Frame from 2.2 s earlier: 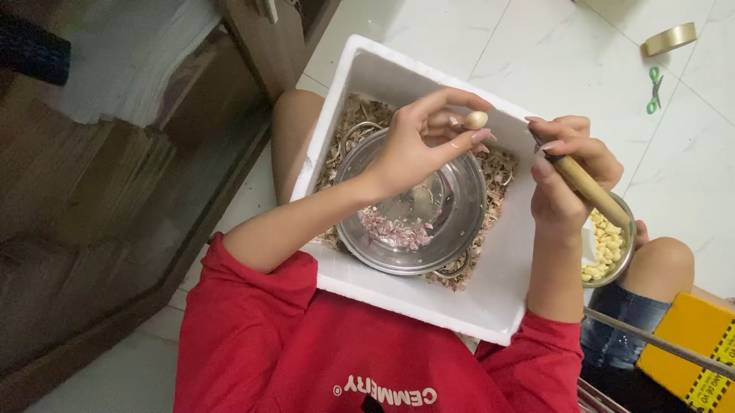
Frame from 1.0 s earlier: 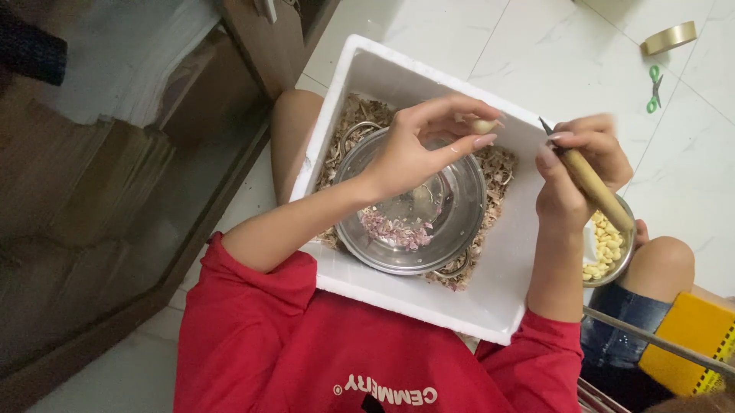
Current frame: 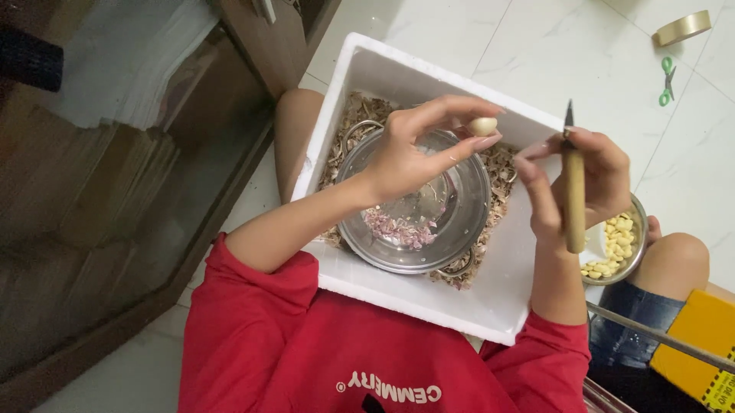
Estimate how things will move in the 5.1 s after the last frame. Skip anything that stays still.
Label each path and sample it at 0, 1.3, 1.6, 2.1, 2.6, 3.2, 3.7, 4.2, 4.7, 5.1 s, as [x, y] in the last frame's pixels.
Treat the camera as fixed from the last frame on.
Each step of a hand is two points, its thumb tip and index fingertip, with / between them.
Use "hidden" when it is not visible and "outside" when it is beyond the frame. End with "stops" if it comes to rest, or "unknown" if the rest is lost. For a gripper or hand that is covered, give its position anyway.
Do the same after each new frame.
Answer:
small wooden-handled knife: [573, 178] [566, 155] [534, 159] [511, 148] [498, 153] [497, 157] [499, 154] [506, 154] [502, 153] [508, 157]
right hand: [523, 162]/[579, 136] [546, 152]/[593, 156] [537, 160]/[568, 120] [506, 158]/[518, 126] [507, 159]/[498, 131] [507, 158]/[493, 130] [510, 157]/[499, 131] [517, 159]/[510, 129] [507, 161]/[504, 129] [516, 166]/[509, 133]

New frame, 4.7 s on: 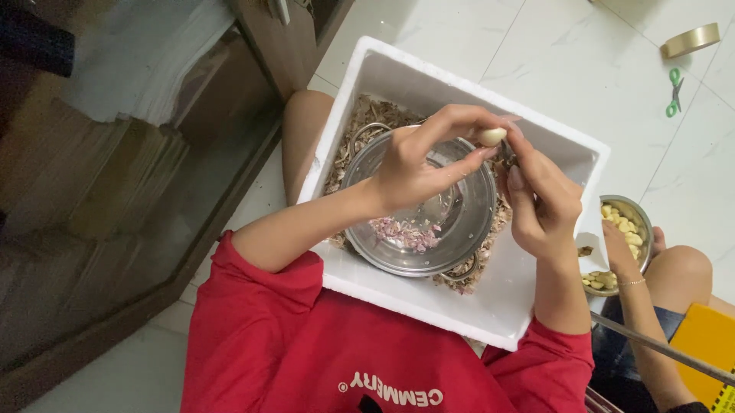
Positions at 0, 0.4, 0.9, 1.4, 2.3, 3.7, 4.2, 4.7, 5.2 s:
pale garlic clove: [493, 137] [495, 136] [497, 135] [495, 139] [493, 143] [462, 224] [450, 220] stops
small wooden-handled knife: [510, 157] [516, 161] [513, 162] [512, 163] [509, 166] [489, 230] [462, 231] [467, 231] [461, 237]
left hand: [487, 145]/[497, 119] [489, 145]/[504, 113] [484, 147]/[513, 110] [480, 149]/[510, 115] [476, 155]/[505, 125] [455, 235]/[465, 213] [447, 229]/[453, 209] [448, 227]/[453, 213] [447, 229]/[447, 213]
right hand: [515, 165]/[513, 133] [524, 170]/[518, 137] [521, 171]/[514, 136] [516, 172]/[517, 139] [513, 172]/[511, 142] [489, 224]/[524, 194] [461, 236]/[458, 216] [468, 236]/[465, 214] [457, 237]/[467, 212]

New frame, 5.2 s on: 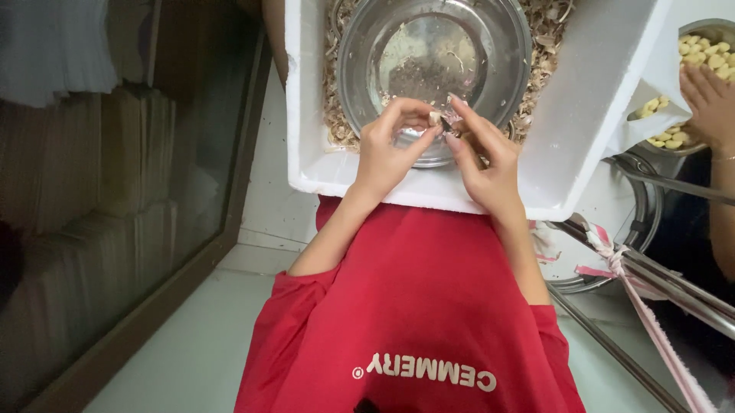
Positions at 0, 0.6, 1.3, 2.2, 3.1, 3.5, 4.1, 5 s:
right hand: [451, 134]/[455, 99] [448, 139]/[439, 116] [452, 135]/[443, 114] [450, 137]/[441, 113] [449, 137]/[437, 117] [455, 137]/[445, 115] stops

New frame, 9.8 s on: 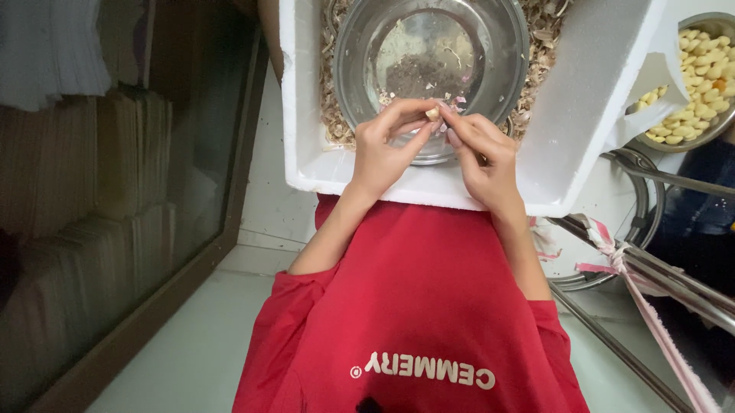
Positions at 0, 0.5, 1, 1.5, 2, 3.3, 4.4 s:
small wooden-handled knife: [456, 134] [457, 126] [462, 122] [464, 121] [454, 134] stops
right hand: [449, 132]/[440, 110] [454, 127]/[444, 105] [461, 121]/[452, 98] [461, 122]/[454, 96] [447, 133]/[440, 108] [448, 134]/[441, 108] [449, 133]/[438, 113]

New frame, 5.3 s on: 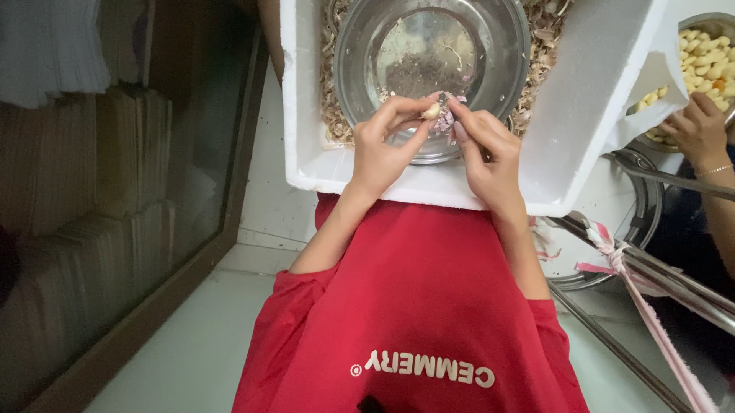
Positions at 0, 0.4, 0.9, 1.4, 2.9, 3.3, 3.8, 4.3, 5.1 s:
small wooden-handled knife: [458, 122] [462, 119] [463, 119] [457, 126] [454, 134] [453, 134] [453, 133] [453, 136] [457, 127]
right hand: [457, 123]/[448, 101] [461, 121]/[453, 97] [461, 119]/[453, 95] [452, 127]/[445, 101] [448, 132]/[439, 111] [447, 133]/[439, 110] [447, 134]/[440, 108] [446, 133]/[436, 115] [455, 125]/[445, 104]

